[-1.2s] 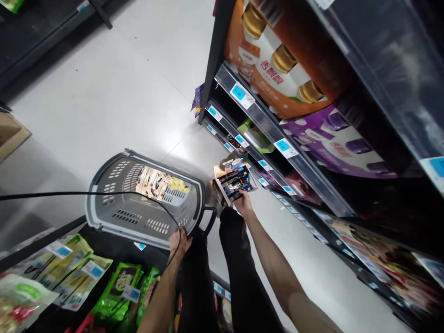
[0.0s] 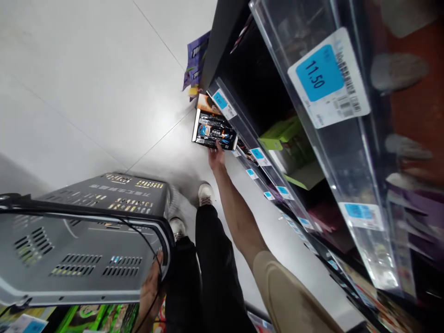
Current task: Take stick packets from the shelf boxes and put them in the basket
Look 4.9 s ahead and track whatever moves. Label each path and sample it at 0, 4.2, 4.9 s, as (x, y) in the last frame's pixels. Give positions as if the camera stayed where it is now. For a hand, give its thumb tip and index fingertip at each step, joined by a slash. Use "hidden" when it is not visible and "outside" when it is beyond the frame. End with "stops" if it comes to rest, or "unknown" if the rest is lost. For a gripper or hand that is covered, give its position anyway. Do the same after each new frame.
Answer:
gray plastic shopping basket: (87, 242) (88, 298) (114, 303)
left hand: (164, 277)/(159, 253) (175, 286)/(171, 260) outside
right hand: (217, 141)/(219, 136) (211, 293)/(217, 303) unknown

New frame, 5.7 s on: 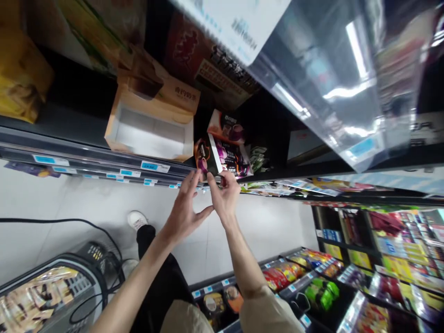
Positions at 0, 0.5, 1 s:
display box of black and purple stick packets: (225, 151) (220, 160) (226, 170)
left hand: (213, 204)/(200, 171) (209, 188)/(191, 164) (206, 203)/(192, 178)
right hand: (210, 173)/(213, 178) (246, 193)/(240, 194) (241, 179)/(231, 172)

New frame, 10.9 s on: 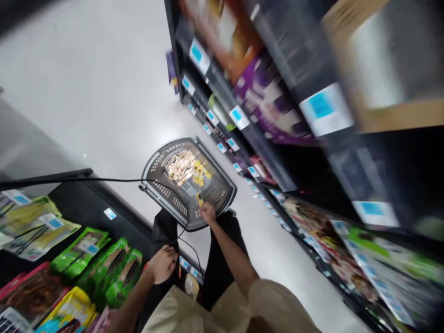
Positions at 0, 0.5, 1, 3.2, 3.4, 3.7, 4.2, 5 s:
yellow stick packet: (200, 200) outside hidden outside outside (175, 316) (135, 256) hidden
left hand: (174, 263)/(176, 266) outside/(192, 319) unknown
right hand: (202, 207)/(202, 207) outside unknown

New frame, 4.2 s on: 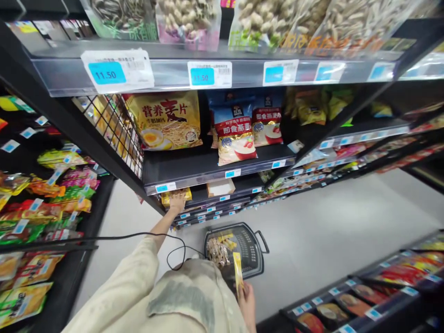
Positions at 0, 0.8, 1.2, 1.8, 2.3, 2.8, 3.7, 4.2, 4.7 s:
yellow stick packet: (241, 256) (210, 246) (192, 245) (197, 240) (201, 248) hidden hidden hidden hidden
left hand: (185, 201)/(184, 194) (195, 247)/(195, 249) (191, 233)/(192, 231) (194, 227)/(195, 224) (194, 245)/(194, 241) (170, 197)/(175, 195) (174, 196)/(178, 189) (175, 196)/(180, 193) (184, 194)/(182, 189)

